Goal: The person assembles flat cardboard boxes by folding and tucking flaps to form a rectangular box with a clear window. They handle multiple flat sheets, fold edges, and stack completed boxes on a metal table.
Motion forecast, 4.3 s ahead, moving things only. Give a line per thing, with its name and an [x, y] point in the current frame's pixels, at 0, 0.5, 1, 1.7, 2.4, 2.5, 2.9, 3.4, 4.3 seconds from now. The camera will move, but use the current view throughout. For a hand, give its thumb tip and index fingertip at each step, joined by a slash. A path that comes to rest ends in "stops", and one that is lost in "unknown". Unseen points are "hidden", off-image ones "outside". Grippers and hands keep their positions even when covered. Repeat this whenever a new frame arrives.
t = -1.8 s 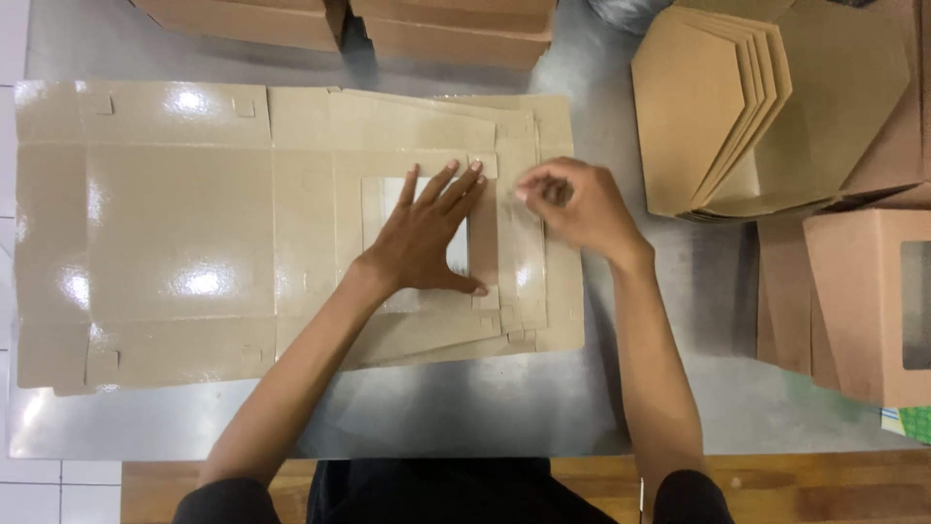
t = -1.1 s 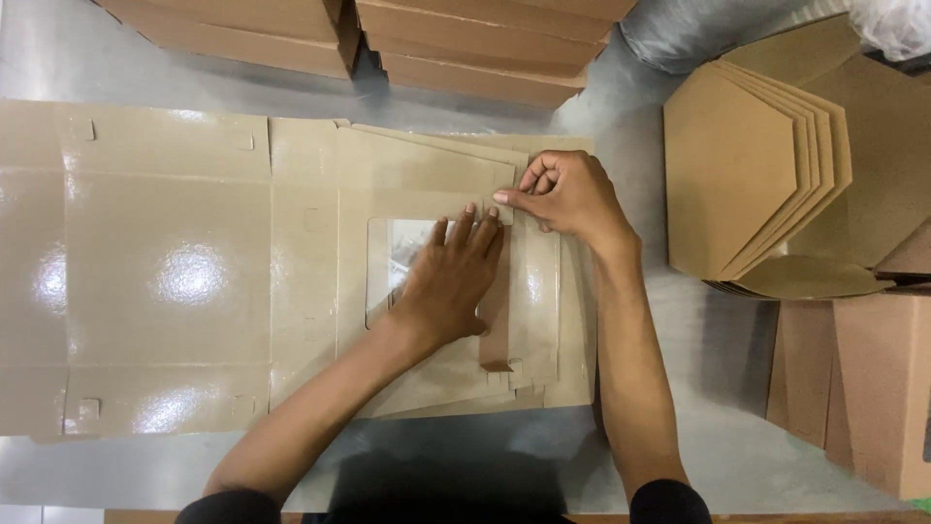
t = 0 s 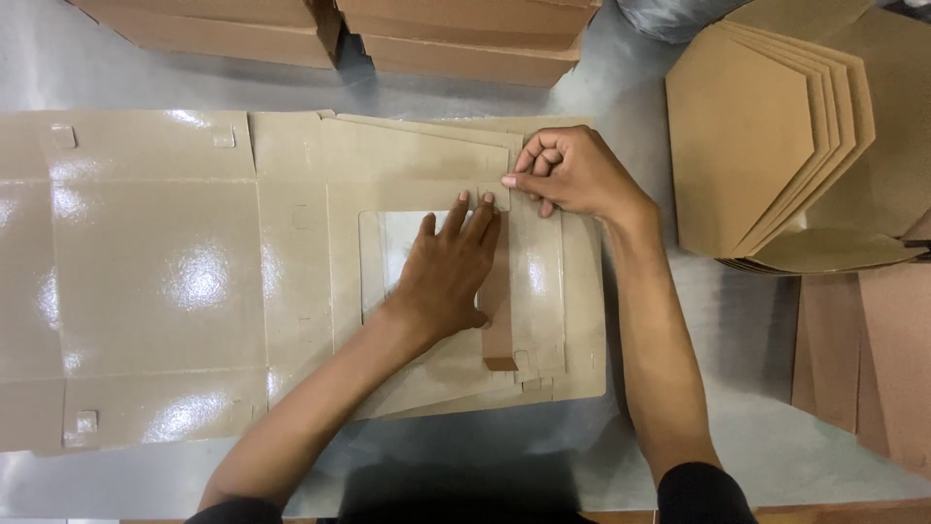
flat cardboard box blank with clear window: [274, 275] [274, 275] [275, 274] [272, 278] [270, 298] [271, 299] [277, 298] [277, 295] [299, 307]
left hand: [482, 327]/[494, 219] [479, 325]/[494, 217] [481, 324]/[495, 217] [480, 328]/[488, 206] [484, 207]/[509, 159] [481, 216]/[518, 163] [498, 232]/[535, 189] [511, 230]/[540, 202] [551, 225]/[581, 221]
right hand: [511, 190]/[516, 179] [486, 185]/[521, 175] [506, 190]/[516, 177] [527, 239]/[532, 212] [512, 394]/[479, 368] [524, 395]/[481, 377] [534, 407]/[524, 393] [529, 410]/[528, 393] [542, 387]/[535, 378]

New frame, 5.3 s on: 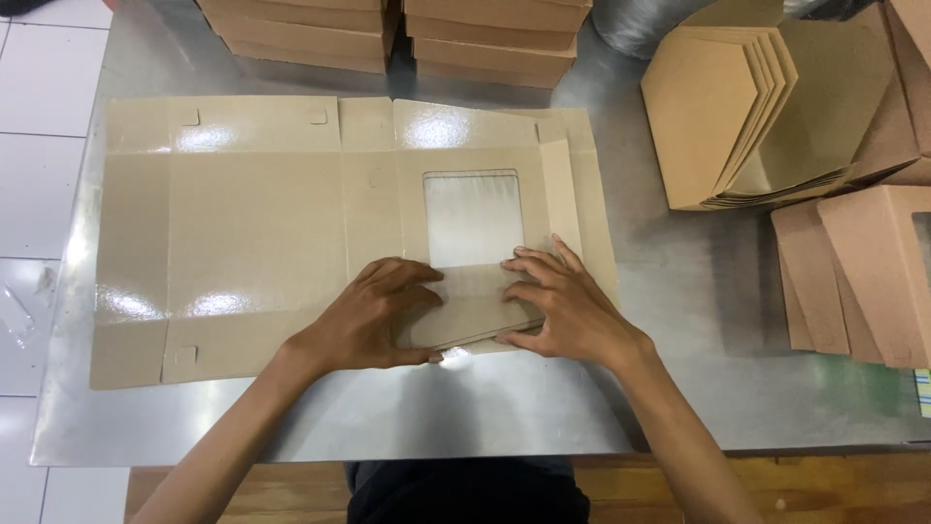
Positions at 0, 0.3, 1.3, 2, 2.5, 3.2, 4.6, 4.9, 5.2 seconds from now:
left hand: [438, 355]/[439, 304] [431, 350]/[436, 301] [423, 262]/[426, 251] stops
right hand: [505, 340]/[507, 302] [503, 336]/[503, 305] [537, 286]/[547, 275] [547, 287]/[564, 282] [495, 288]/[525, 276] [414, 294]/[444, 282] [549, 284]/[575, 289] [510, 287]/[540, 285] [468, 291]/[497, 287]

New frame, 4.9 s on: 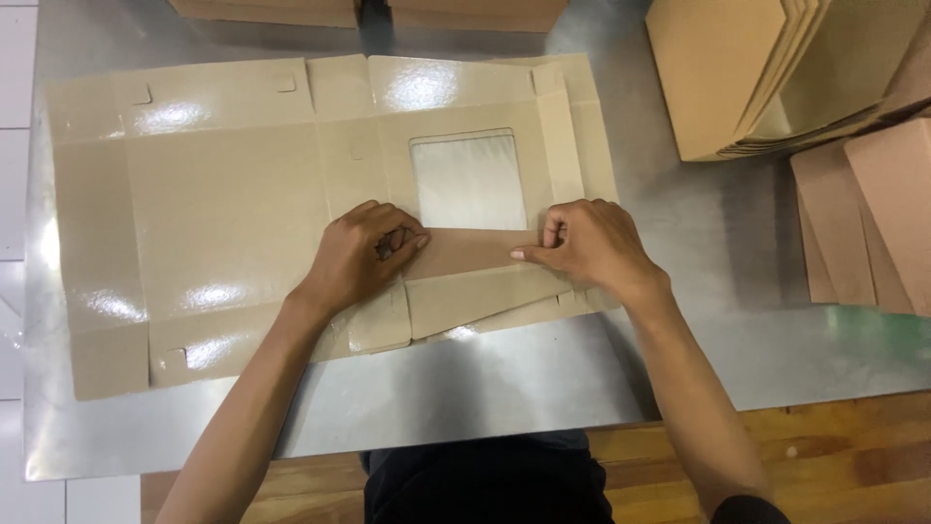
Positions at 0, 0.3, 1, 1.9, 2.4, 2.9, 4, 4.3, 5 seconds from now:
left hand: [416, 242]/[420, 236] [414, 243]/[418, 236] [419, 247]/[427, 222] [440, 306]/[451, 285] [456, 142]/[462, 97] [471, 134]/[474, 79] [508, 189]/[483, 153] [500, 185]/[480, 152] [495, 190]/[477, 160]
right hand: [516, 261]/[547, 256] [471, 269]/[502, 262] [473, 270]/[497, 269] [530, 128]/[529, 130] [546, 92]/[540, 101] [557, 84]/[543, 85] [528, 114]/[533, 110] [492, 117]/[513, 122] [397, 132]/[425, 132]

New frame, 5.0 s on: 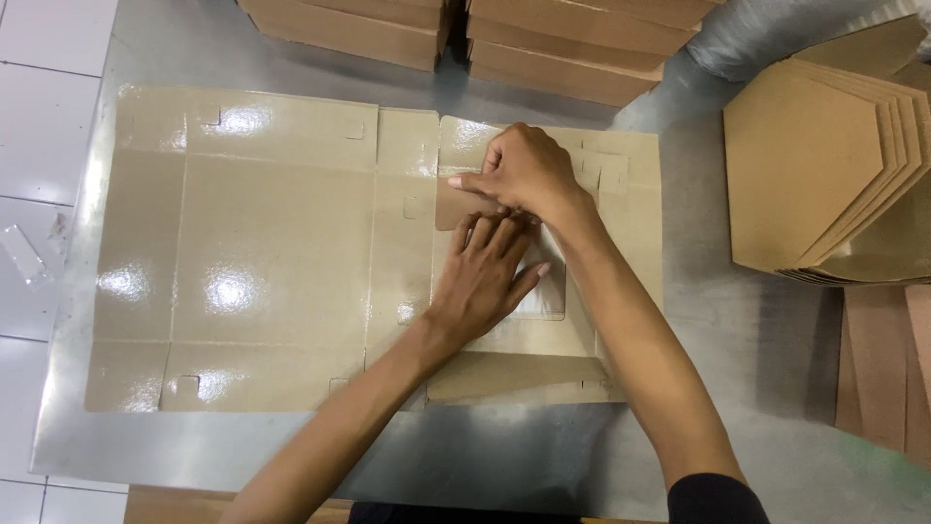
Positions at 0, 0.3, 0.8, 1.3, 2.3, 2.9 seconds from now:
right hand: [458, 187]/[485, 192] [446, 185]/[471, 194] [574, 192]/[595, 197] [592, 194]/[614, 196] [459, 186]/[487, 194] [583, 256]/[587, 250]

